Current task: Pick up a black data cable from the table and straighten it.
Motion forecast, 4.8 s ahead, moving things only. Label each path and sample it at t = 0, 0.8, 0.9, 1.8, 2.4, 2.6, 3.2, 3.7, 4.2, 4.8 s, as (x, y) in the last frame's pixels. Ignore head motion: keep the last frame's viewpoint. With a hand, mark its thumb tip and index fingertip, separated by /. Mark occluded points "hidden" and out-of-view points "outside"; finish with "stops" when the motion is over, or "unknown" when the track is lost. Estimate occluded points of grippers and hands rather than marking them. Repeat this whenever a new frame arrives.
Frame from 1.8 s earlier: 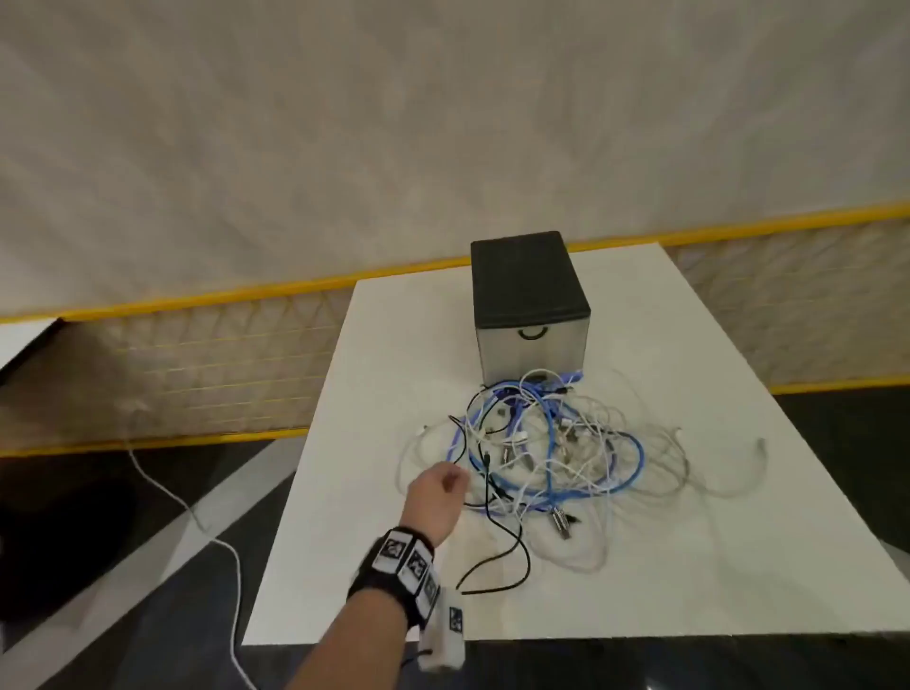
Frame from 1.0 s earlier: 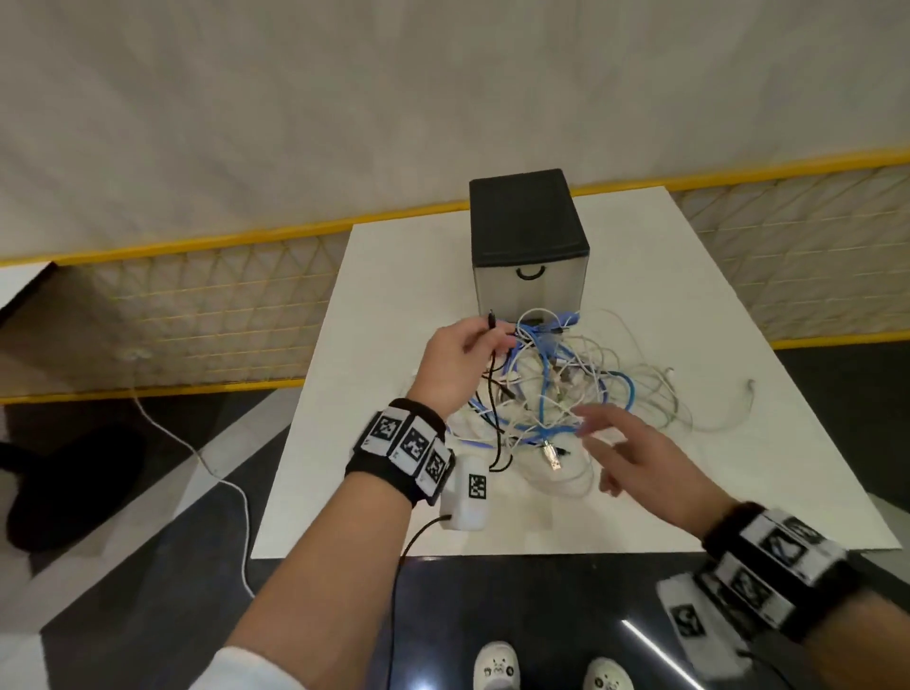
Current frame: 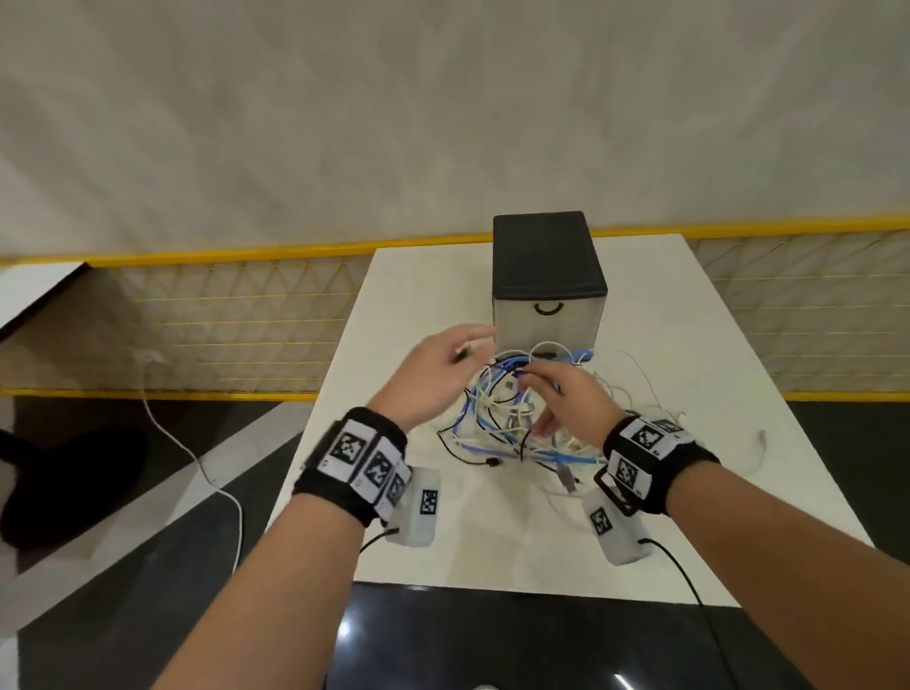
black data cable: (455, 452) (469, 352) (406, 309) (372, 319) (497, 537) outside (476, 531) (464, 571) (402, 510) (390, 527)
left hand: (493, 340)/(499, 328) (458, 319)/(457, 280) (511, 362)/(513, 346) (473, 314)/(467, 331) (502, 372)/(518, 415) (522, 397)/(540, 439) (433, 376)/(445, 416) (431, 424)/(451, 442) (407, 412)/(427, 428) (398, 418)/(418, 431)
right hand: (525, 377)/(516, 388) (514, 387)/(513, 410) (509, 374)/(499, 391) (527, 378)/(520, 404) (523, 671)/outside (543, 676)/(549, 677) (486, 556)/(495, 587) (518, 525)/(496, 512) (454, 489)/(440, 462) (471, 453)/(460, 450)

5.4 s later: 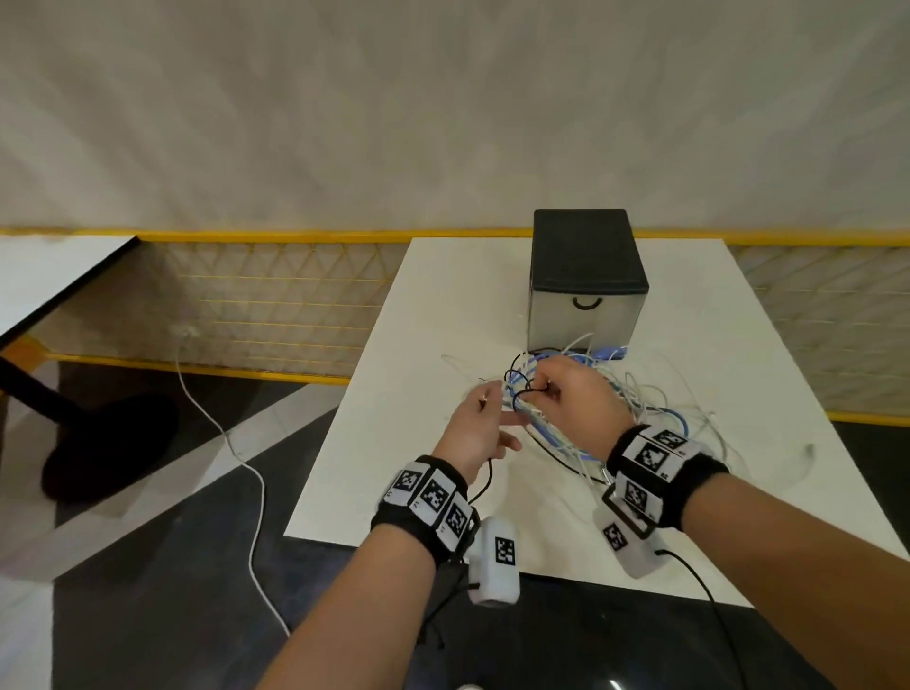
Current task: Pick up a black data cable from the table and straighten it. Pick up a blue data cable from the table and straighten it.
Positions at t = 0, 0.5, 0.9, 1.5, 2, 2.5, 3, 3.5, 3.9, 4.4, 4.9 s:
black data cable: (488, 481) (512, 474) (512, 501) (481, 599) (452, 561) (481, 593) (516, 632) (506, 642) (444, 591) (495, 522) (471, 571)
black data cable: (523, 393) (534, 393) (523, 386) (516, 419) (515, 385) (533, 326) (490, 477) (547, 553) (493, 578) (511, 572) (537, 549)
left hand: (498, 386)/(511, 394) (511, 368)/(532, 381) (505, 373)/(518, 377) (516, 333)/(525, 357) (526, 348)/(521, 361) (486, 313)/(490, 289) (506, 344)/(524, 367) (521, 443)/(513, 488) (499, 410)/(487, 459) (485, 393)/(486, 454) (447, 363)/(451, 421)
right hand: (526, 395)/(542, 397) (534, 432)/(529, 415) (532, 387)/(516, 374) (529, 372)/(541, 319) (526, 356)/(530, 381) (545, 355)/(539, 378) (515, 561)/(510, 571) (590, 515)/(529, 473) (580, 661)/(525, 518) (490, 530)/(492, 562) (550, 585)/(513, 541)

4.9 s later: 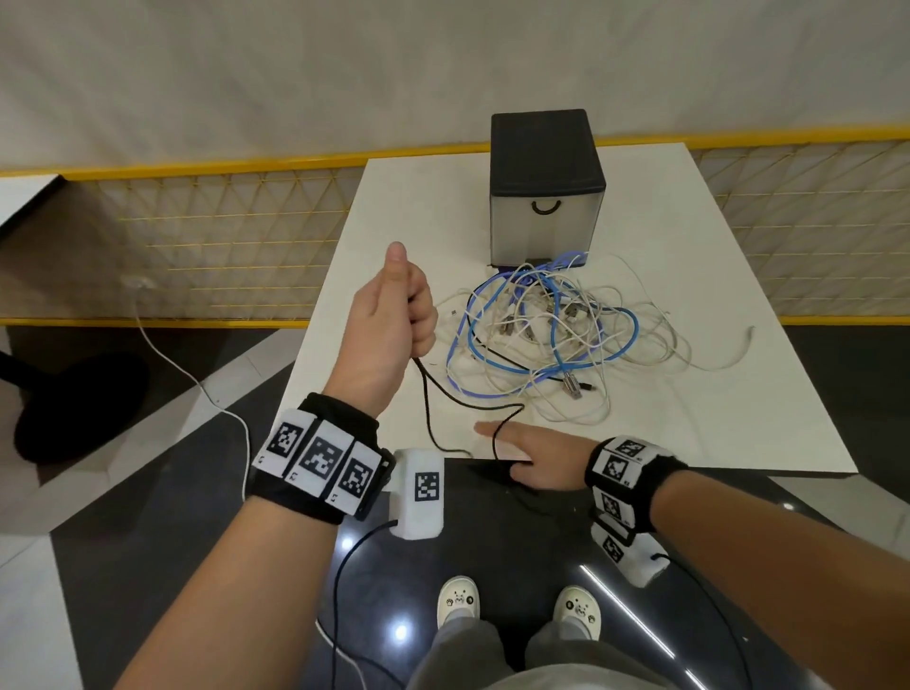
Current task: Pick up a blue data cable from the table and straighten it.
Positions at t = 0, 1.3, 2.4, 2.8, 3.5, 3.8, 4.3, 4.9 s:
black data cable: (431, 434) (499, 407) (484, 419) (447, 416) (413, 415) (421, 447) (409, 430) (397, 425)
black data cable: (491, 408) (519, 405) (523, 313) (514, 311) (494, 306) (474, 402) (476, 384) (453, 296)
blue data cable: (569, 367) (563, 255) (503, 200) (512, 157) (498, 178) (480, 269) (509, 202) (484, 97)
left hand: (394, 243)/(402, 298) (555, 281)/(547, 268) (414, 146)/(432, 173) (463, 126)/(463, 172) (449, 129)/(441, 171) (510, 208)/(497, 183) (488, 169)/(480, 155) (428, 108)/(430, 141)
right hand: (514, 463)/(480, 430) (539, 291)/(553, 253) (528, 215)/(526, 223) (531, 238)/(529, 260) (527, 251)/(527, 271) (514, 239)/(507, 255) (531, 241)/(529, 258) (543, 214)/(530, 226)

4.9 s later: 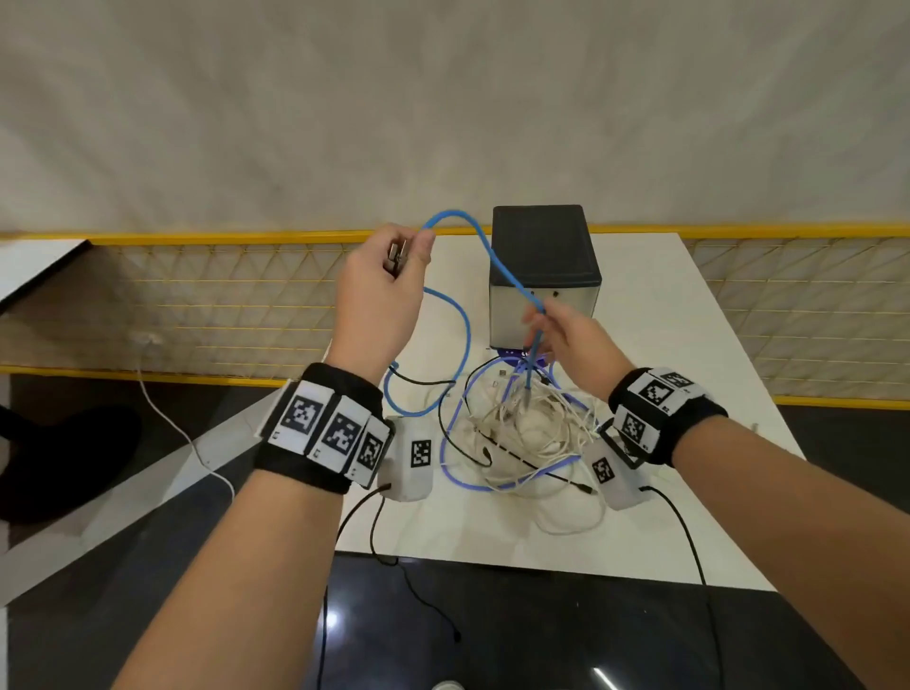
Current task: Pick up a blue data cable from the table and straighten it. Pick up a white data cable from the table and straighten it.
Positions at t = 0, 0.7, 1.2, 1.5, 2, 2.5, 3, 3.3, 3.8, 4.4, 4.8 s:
black data cable: (377, 548) (350, 643) outside (465, 593) (446, 520) (440, 538) (453, 510) (487, 602) (482, 568) (459, 570) (465, 577)
black data cable: (444, 405) (367, 500) (413, 580) (494, 608) (457, 537) (461, 559) (470, 525) (475, 508) (482, 481) (485, 543) (491, 538)
blue data cable: (476, 235) (470, 375) (464, 547) (479, 648) (449, 518) (449, 533) (459, 510) (496, 589) (487, 535) (469, 561) (474, 564)
white data cable: hidden hidden hidden hidden hidden (557, 451) (559, 416) (543, 389) (537, 355) (530, 303) (512, 390)
left hand: (426, 230)/(427, 257) (437, 323)/(432, 364) (468, 427)/(478, 442) (512, 420)/(507, 455) (407, 358)/(418, 394) (481, 390)/(460, 428) (499, 379)/(483, 410) (543, 358)/(550, 376) (542, 362)/(548, 362) (505, 325)/(520, 344) (528, 332)/(542, 347)
right hand: (538, 316)/(526, 326) (436, 480)/(420, 479) (501, 596)/(519, 587) (428, 535)/(428, 519) (469, 560)/(472, 575) (564, 467)/(559, 464) (562, 421)/(564, 425) (549, 390)/(542, 387) (552, 328)/(555, 334) (500, 386)/(508, 376) (511, 426)/(514, 415)

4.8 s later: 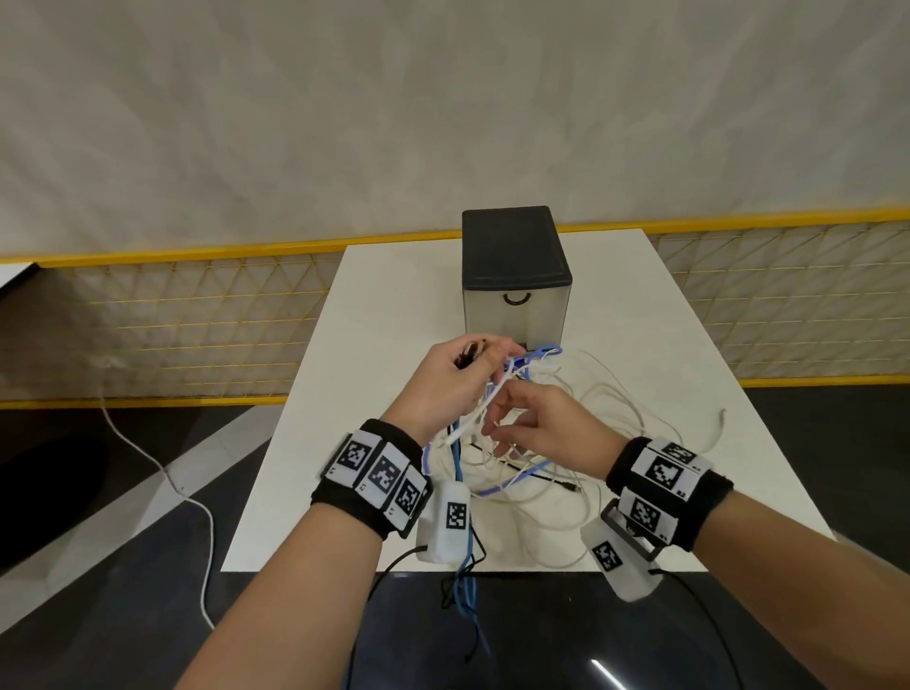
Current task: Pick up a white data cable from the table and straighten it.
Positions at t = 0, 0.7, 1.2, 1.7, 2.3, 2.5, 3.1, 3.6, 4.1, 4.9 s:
black data cable: (455, 590) (449, 602) (454, 589) (418, 610) (353, 621) (383, 628) (393, 625) (384, 646) outside (482, 629)
black data cable: (479, 548) (476, 538) (474, 502) (444, 542) (429, 518) (429, 543) (417, 505) (427, 546) hidden hidden
blue data cable: (464, 576) (459, 506) (451, 480) (438, 576) (418, 601) (425, 604) (415, 600) (402, 514) (441, 632) (489, 670)
white data cable: (491, 396) (487, 402) (464, 383) (487, 339) (474, 372) (485, 383) (446, 297) (471, 426) outside (515, 671)
left hand: (503, 337)/(517, 351) (521, 354)/(518, 337) (436, 292)/(431, 327) (442, 332)/(432, 373) (422, 321)/(404, 358) (462, 370)/(454, 329) (373, 299)/(375, 313) (460, 370)/(459, 364) (477, 441)/(461, 487) (491, 440)/(481, 489)
right hand: (493, 432)/(494, 421) (479, 359)/(464, 362) (471, 404)/(475, 427) (536, 353)/(542, 384) (528, 407)/(530, 428) (511, 409)/(515, 430) (528, 362)/(521, 385) (477, 431)/(476, 456) (480, 569)/(503, 543) (457, 543)/(454, 555)

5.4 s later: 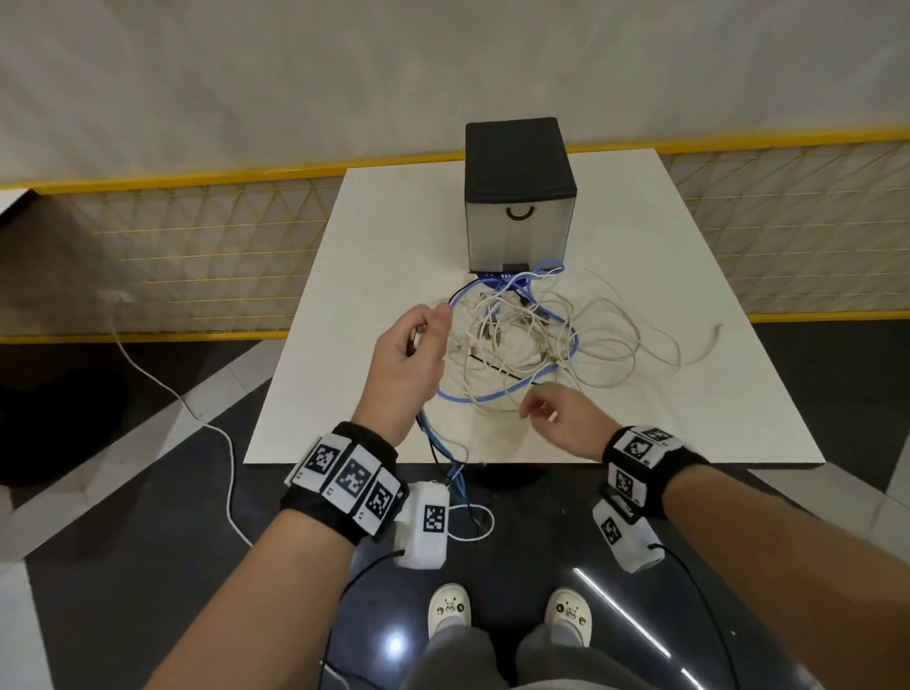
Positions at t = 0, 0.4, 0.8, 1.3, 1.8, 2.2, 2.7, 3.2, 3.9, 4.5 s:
black data cable: (434, 455) (441, 433) (444, 420) (449, 405) (468, 478) (460, 473) (453, 443) (447, 444) (445, 461) (446, 462)
black data cable: hidden (469, 446) (474, 442) (480, 438) (486, 434) (473, 432) (475, 405) (474, 412) (482, 405) (468, 414)
blue data cable: (448, 458) (447, 424) (457, 441) (469, 462) (447, 374) (470, 457) (436, 340) (453, 392) (446, 343) (451, 433)
white data cable: (476, 512) (491, 497) (492, 486) (471, 481) (461, 489) (454, 478) (470, 472) (470, 470) (472, 460) (465, 478)
left hand: (441, 306)/(437, 343) (457, 292)/(446, 330) (502, 323)/(504, 344) (527, 330)/(522, 332) (484, 270)/(474, 267) (514, 301)/(498, 302) (445, 218)/(453, 221) (457, 255)/(479, 235) (441, 198)/(456, 219) (503, 260)/(491, 292)
right hand: (537, 421)/(521, 415) (514, 404)/(514, 398) (507, 392)/(499, 386) (509, 310)/(501, 298) (492, 330)/(500, 325) (494, 268)/(487, 260) (473, 368)/(467, 354) (506, 289)/(494, 297) (471, 327)/(459, 344) (509, 253)/(524, 281)

